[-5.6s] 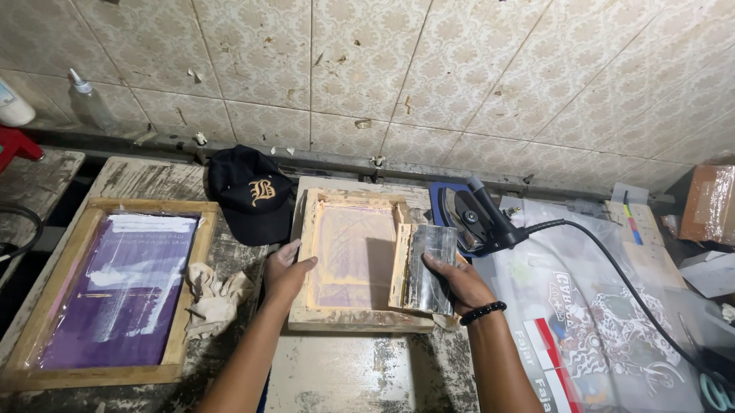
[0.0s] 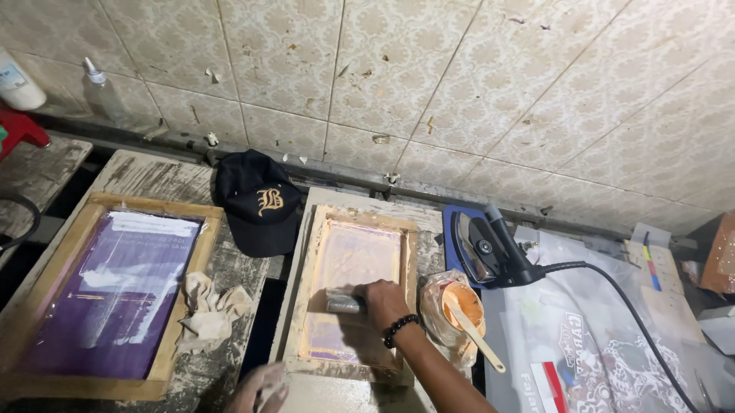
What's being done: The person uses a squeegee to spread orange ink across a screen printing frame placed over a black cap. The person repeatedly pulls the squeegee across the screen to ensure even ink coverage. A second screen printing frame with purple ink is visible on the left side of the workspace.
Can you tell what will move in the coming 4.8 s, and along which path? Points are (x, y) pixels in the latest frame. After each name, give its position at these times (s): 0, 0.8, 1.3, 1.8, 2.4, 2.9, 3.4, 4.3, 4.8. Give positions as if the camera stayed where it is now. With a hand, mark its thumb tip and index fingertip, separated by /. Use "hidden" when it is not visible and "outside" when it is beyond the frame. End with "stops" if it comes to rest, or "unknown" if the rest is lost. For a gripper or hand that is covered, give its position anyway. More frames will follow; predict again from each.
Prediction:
metal-handled squeegee: (354, 303) (367, 239) (364, 268) (362, 255) (361, 233) (355, 297) (353, 288) (355, 273) (354, 258)
left hand: (288, 389)/(283, 362) (313, 363)/(290, 332) (316, 364)/(291, 330) (315, 368)/(288, 333) (312, 370)/(285, 332) (304, 285)/(304, 256) stops
right hand: (360, 301)/(356, 297) (380, 237)/(375, 245) (372, 263)/(369, 264) (375, 256)/(365, 248) (372, 234)/(369, 241) (362, 297)/(361, 296) (360, 276)/(354, 291) (365, 270)/(360, 271) (361, 251)/(356, 252)

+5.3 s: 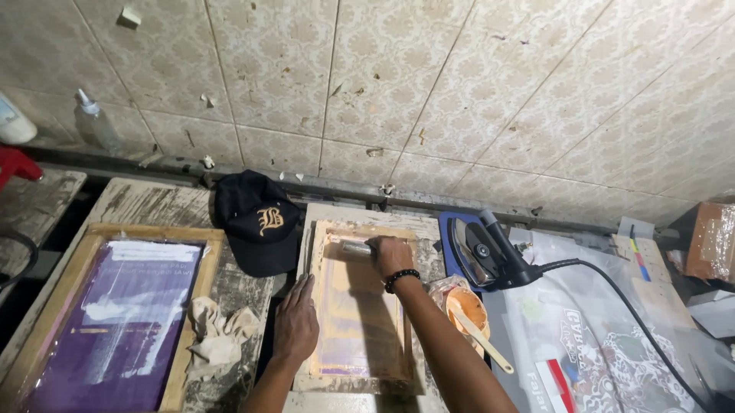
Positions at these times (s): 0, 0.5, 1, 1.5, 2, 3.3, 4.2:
metal-handled squeegee: (364, 248) (353, 291) (360, 274) (364, 246) (358, 294) (357, 272) (404, 328)
right hand: (376, 250)/(370, 251) (362, 286)/(359, 283) (370, 271)/(360, 267) (374, 246)/(369, 243) (366, 287)/(363, 288) (369, 268)/(360, 265) (402, 319)/(433, 310)

